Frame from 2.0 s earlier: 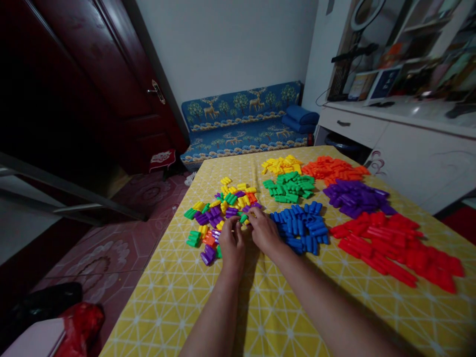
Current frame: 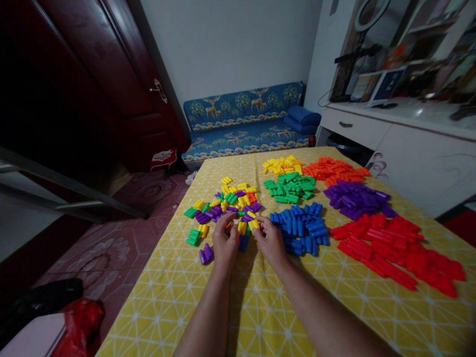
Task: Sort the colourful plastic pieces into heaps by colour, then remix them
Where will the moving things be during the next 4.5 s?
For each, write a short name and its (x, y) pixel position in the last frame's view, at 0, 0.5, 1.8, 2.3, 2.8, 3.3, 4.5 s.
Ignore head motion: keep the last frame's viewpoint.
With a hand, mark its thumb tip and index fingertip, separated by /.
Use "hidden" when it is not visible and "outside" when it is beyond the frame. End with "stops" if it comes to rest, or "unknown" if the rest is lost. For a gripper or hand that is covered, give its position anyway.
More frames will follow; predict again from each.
yellow plastic piece: (242, 228) (242, 228) (241, 220) (244, 222) (265, 190) hidden hidden
left hand: (234, 226)/(236, 215) (241, 235)/(242, 220) (240, 223)/(238, 216) (240, 223)/(240, 215) (243, 224)/(242, 217) (236, 224)/(238, 216) (242, 225)/(243, 218)
right hand: (255, 228)/(254, 220) (255, 227)/(254, 219) (271, 185)/(270, 176) (244, 229)/(243, 223) (266, 194)/(265, 191) (254, 219)/(244, 214) (252, 217)/(252, 216)

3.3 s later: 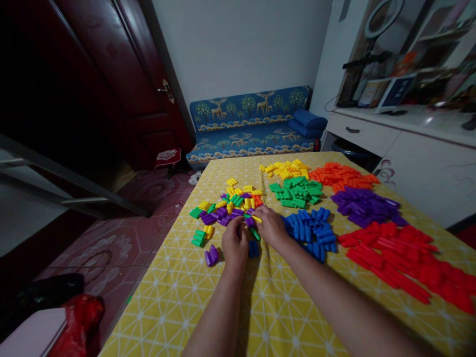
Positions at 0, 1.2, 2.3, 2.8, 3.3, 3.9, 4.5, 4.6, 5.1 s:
yellow plastic piece: (257, 219) (260, 220) (257, 220) (256, 227) (255, 234) (254, 235) (267, 210) (276, 188) hidden
left hand: (242, 227)/(244, 218) (248, 228)/(249, 221) (240, 223)/(241, 215) (246, 226)/(249, 217) (245, 227)/(249, 221) (243, 234)/(246, 223) (246, 230)/(252, 227) (246, 230)/(252, 227) (218, 222)/(216, 215)
right hand: (260, 223)/(249, 217) (259, 220)/(259, 219) (260, 217)/(258, 221) (252, 225)/(249, 215) unknown

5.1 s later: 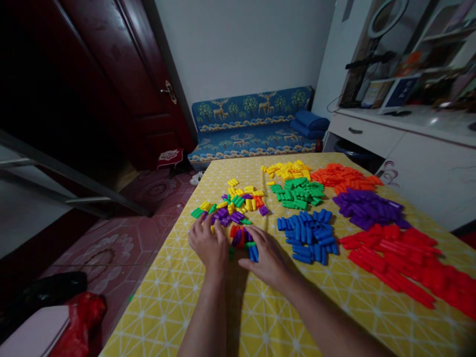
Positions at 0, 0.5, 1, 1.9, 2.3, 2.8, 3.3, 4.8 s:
bunch of green plastic pieces: hidden hidden hidden (253, 232) (262, 226) (287, 211) (293, 199) hidden
yellow plastic piece: hidden hidden hidden (241, 219) (253, 227) (273, 248) (257, 220) (277, 218)
left hand: (219, 222)/(217, 215) (228, 222)/(231, 219) (213, 206)/(207, 201) (239, 222)/(238, 210) (255, 230)/(256, 216) (276, 254)/(285, 249) (261, 230)/(262, 209) (261, 227)/(265, 218)
right hand: (245, 258)/(244, 228) (247, 245)/(251, 220) (246, 242)/(252, 221) (250, 239)/(250, 220) (261, 233)/(260, 222) (290, 218)/(296, 205) (287, 202)/(289, 194) (279, 214)/(279, 211)

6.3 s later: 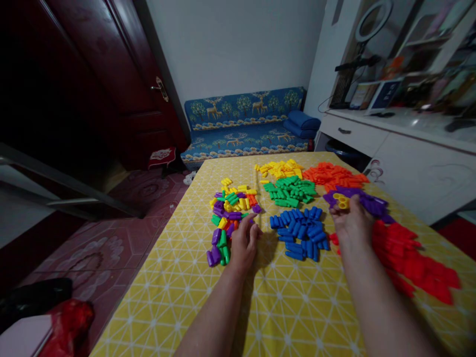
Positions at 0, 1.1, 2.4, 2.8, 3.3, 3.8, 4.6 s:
yellow plastic piece: (341, 201) (258, 238) (257, 238) (257, 238) (257, 238) (257, 238) hidden
purple plastic piece: hidden hidden (253, 217) (254, 217) (268, 209) hidden hidden
left hand: (256, 226)/(257, 215) (237, 228)/(240, 221) (251, 229)/(247, 211) (251, 229)/(247, 210) (249, 229)/(248, 211) (249, 230)/(251, 213) (241, 227)/(245, 217)
right hand: (348, 192)/(343, 202) (258, 232)/(254, 228) (258, 217)/(254, 210) (255, 220)/(254, 210) (269, 211)/(266, 207) unknown

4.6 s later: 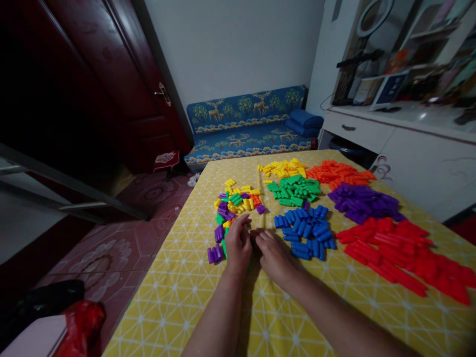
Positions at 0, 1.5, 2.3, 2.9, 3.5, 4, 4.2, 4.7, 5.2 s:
purple plastic piece: hidden hidden (240, 220) (308, 208) hidden hidden hidden hidden hidden
bunch of orange plastic pieces: hidden hidden hidden hidden hidden hidden hidden (240, 220) (259, 224)
left hand: (245, 227)/(248, 217) (225, 228)/(222, 217) (238, 223)/(232, 212) (263, 236)/(265, 231) (259, 235)/(268, 233) (254, 234)/(264, 233) (239, 229)/(244, 219) (236, 227)/(242, 217) (249, 226)/(253, 222)
right hand: (264, 251)/(245, 238) (250, 271)/(236, 252) (248, 235)/(245, 214) (307, 205)/(309, 198) unknown

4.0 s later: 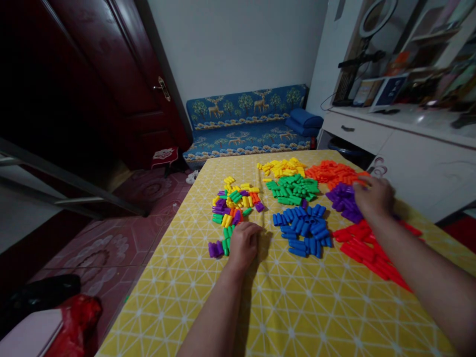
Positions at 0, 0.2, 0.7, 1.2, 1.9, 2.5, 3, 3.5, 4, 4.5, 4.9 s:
bunch of orange plastic pieces: hidden hidden (240, 217) (259, 221) (257, 223) (257, 228) (275, 221) (278, 220) (320, 213) (307, 200) hidden
left hand: (254, 231)/(264, 230) (239, 226)/(243, 216) (235, 224)/(242, 214) (249, 223)/(253, 219) (241, 218)/(241, 211) (247, 221)/(246, 210) (264, 242)/(260, 259) (256, 232)/(262, 231) stops
right hand: (351, 184)/(351, 182) (292, 204)/(288, 197) (254, 239)/(251, 222) (263, 224)/(267, 208) (260, 225)/(258, 224) (258, 230)/(256, 222) (276, 219)/(273, 220) (279, 219)/(278, 216) (320, 214)/(323, 207) (306, 201)/(308, 194) (333, 162)/(338, 158)

